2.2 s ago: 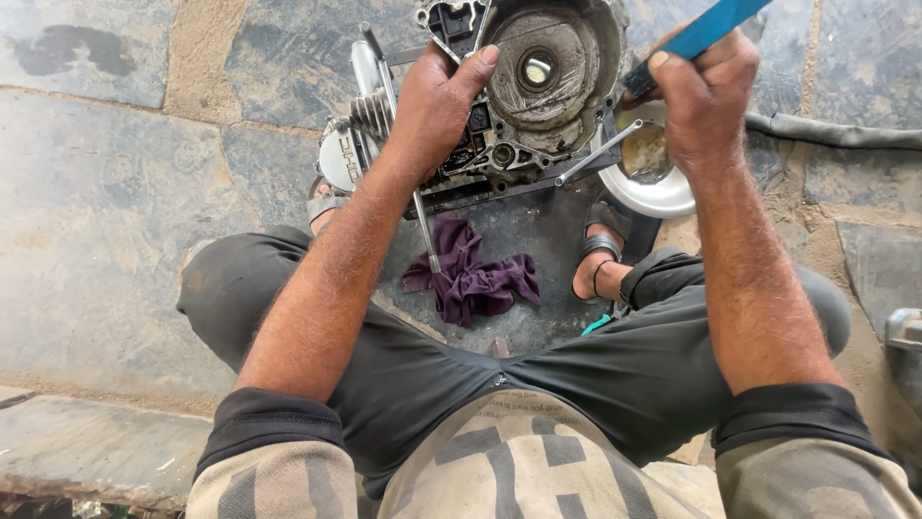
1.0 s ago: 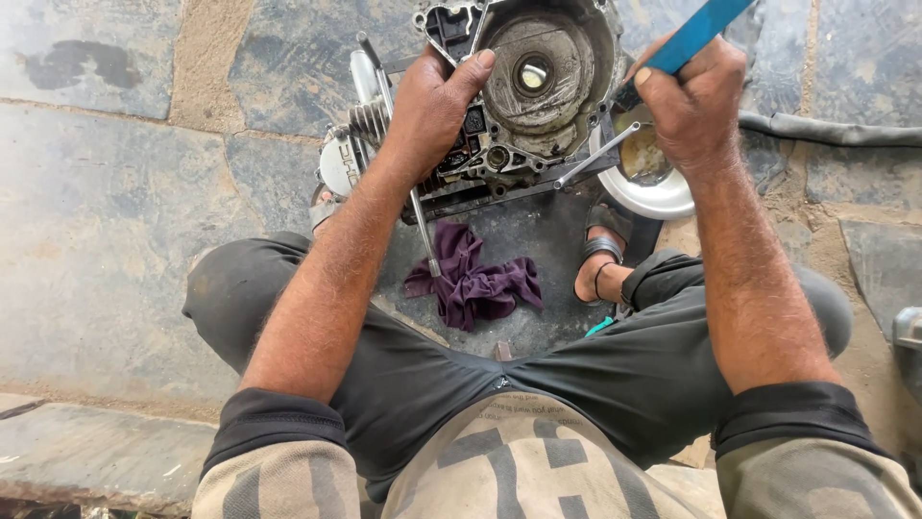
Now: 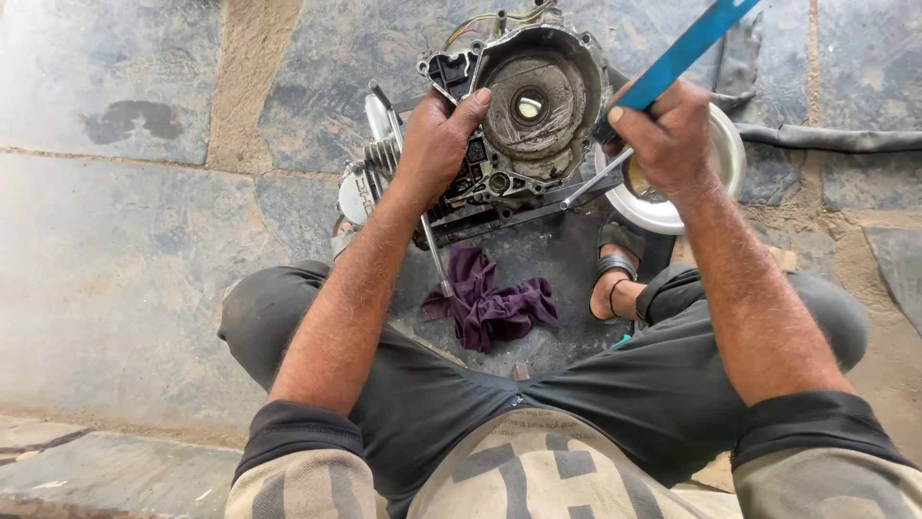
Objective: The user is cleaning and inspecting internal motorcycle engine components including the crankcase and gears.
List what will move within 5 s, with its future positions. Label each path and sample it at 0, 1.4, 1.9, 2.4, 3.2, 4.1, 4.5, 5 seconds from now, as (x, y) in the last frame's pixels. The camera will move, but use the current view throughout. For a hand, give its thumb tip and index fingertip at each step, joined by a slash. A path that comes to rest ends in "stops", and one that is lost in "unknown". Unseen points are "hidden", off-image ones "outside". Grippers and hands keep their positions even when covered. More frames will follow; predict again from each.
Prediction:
blue hacksaw blade: (680, 58) (676, 67) (694, 57) (680, 55) (682, 63) (670, 80) (641, 82) (657, 72)
right hand: (620, 101)/(613, 111) (609, 106)/(611, 121) (626, 88)/(625, 105) (619, 89)/(616, 109) (637, 86)/(630, 78) (634, 91)/(620, 96) (606, 110)/(603, 115) (613, 103)/(610, 107)

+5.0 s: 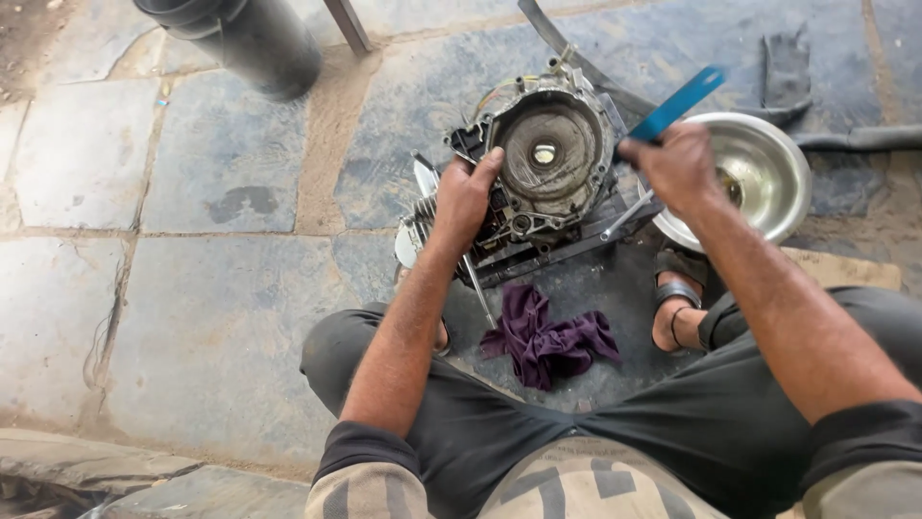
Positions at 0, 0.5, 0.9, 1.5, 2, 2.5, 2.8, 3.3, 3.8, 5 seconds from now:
blue hacksaw blade: (670, 110) (725, 82) (742, 79) (727, 65) (653, 134) (714, 86) (758, 67) (775, 62) (770, 65) (749, 72)
right hand: (631, 143)/(630, 147) (667, 110)/(665, 96) (676, 107)/(669, 96) (675, 93)/(672, 79) (637, 138)/(631, 153) (681, 95)/(668, 109) (718, 68)/(696, 86) (728, 66)/(705, 90) (724, 69)/(702, 88) (721, 77)/(703, 90)

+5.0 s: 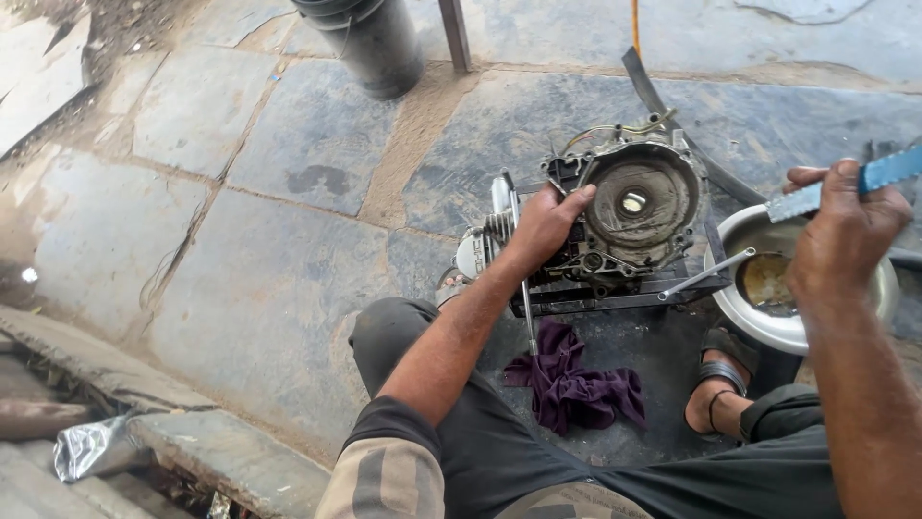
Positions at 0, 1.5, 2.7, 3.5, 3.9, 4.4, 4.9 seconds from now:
blue hacksaw blade: (873, 176) (868, 171) (827, 182) (765, 187) (787, 187) (800, 189) (768, 190)
metal crankcase cover: (631, 203) (632, 203) (635, 210) (635, 213) (634, 213) (632, 212) (609, 186)
left hand: (585, 188)/(581, 209) (590, 187)/(577, 187) (593, 194)/(583, 199) (593, 194)/(586, 199) (593, 194)/(585, 197) (590, 196)/(583, 198) (567, 169)/(567, 170)
right hand: (841, 173)/(818, 182) (840, 172)/(808, 184) (747, 205)/(759, 189) (710, 224)/(709, 231) (713, 225)/(718, 230) (724, 221)/(725, 224) (707, 217)/(710, 215)

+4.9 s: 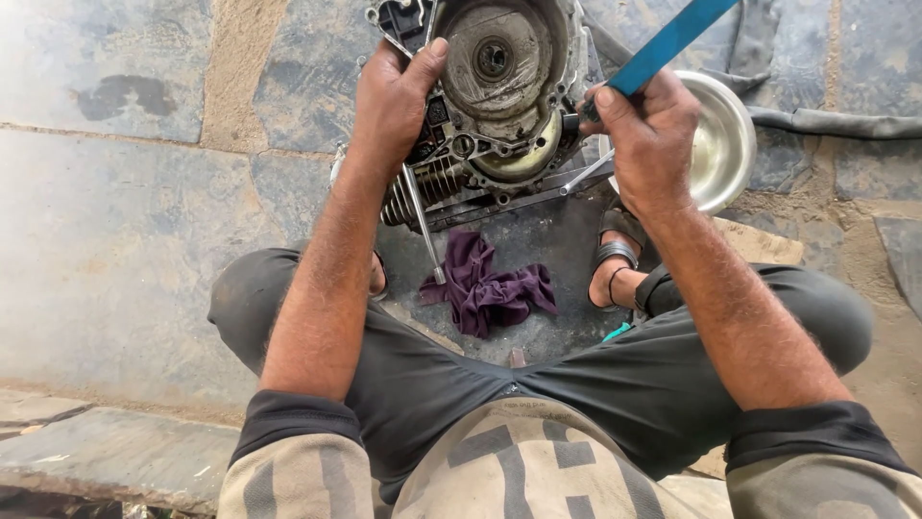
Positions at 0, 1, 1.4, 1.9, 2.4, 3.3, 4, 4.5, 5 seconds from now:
blue hacksaw blade: (664, 49) (654, 59) (654, 60) (649, 66) (639, 79) (620, 99) (659, 46) (654, 50) (657, 42)
metal crankcase cover: (490, 61) (511, 82) (512, 80) (507, 79) stops
left hand: (435, 42)/(435, 42) (472, 84)/(440, 55) stops
right hand: (601, 90)/(605, 87) (585, 105)/(591, 107) (583, 105)/(586, 111) (578, 116)/(584, 116) (571, 124)/(576, 130) (566, 130)/(571, 138) (593, 87)/(598, 94) (588, 88)/(588, 98) (588, 86)/(588, 95)

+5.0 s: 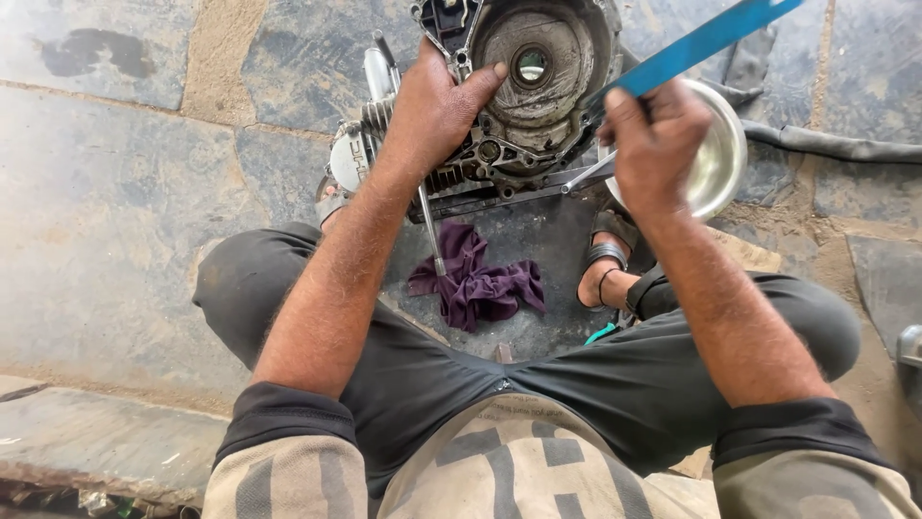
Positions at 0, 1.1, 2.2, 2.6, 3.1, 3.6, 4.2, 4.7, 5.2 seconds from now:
blue hacksaw blade: (693, 48) (681, 47) (675, 50) (668, 54) (678, 59) (687, 56) (700, 55) (700, 76) (696, 74)
right hand: (616, 85)/(615, 94) (623, 78)/(622, 86) (612, 100)/(613, 99) (610, 99)/(610, 100) (625, 98)/(625, 94) (618, 99)/(618, 96) stops

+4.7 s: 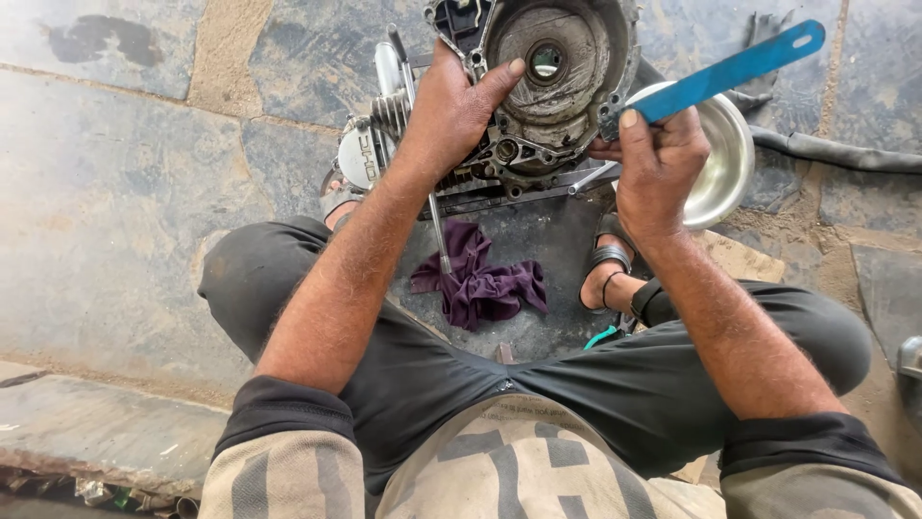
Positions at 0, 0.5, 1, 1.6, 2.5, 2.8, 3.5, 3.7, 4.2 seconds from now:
blue hacksaw blade: (717, 79) (713, 77) (728, 65) (726, 67) (717, 53) (718, 50) (706, 21) (689, 24) (701, 45)
left hand: (517, 69)/(476, 25) (519, 71)/(474, 31) (519, 73)/(479, 25) (518, 70)/(479, 36) (518, 59)/(473, 28) (519, 64)/(475, 35) (518, 62)/(476, 41) (521, 65)/(478, 39) (519, 69)/(484, 49)
right hand: (633, 110)/(632, 109) (634, 104)/(634, 106) (649, 101)/(648, 100) (646, 100)/(644, 98) (634, 100)/(638, 105) (632, 91)/(635, 96) (626, 84)/(629, 87) (616, 91)/(619, 99) (649, 74)/(649, 86)

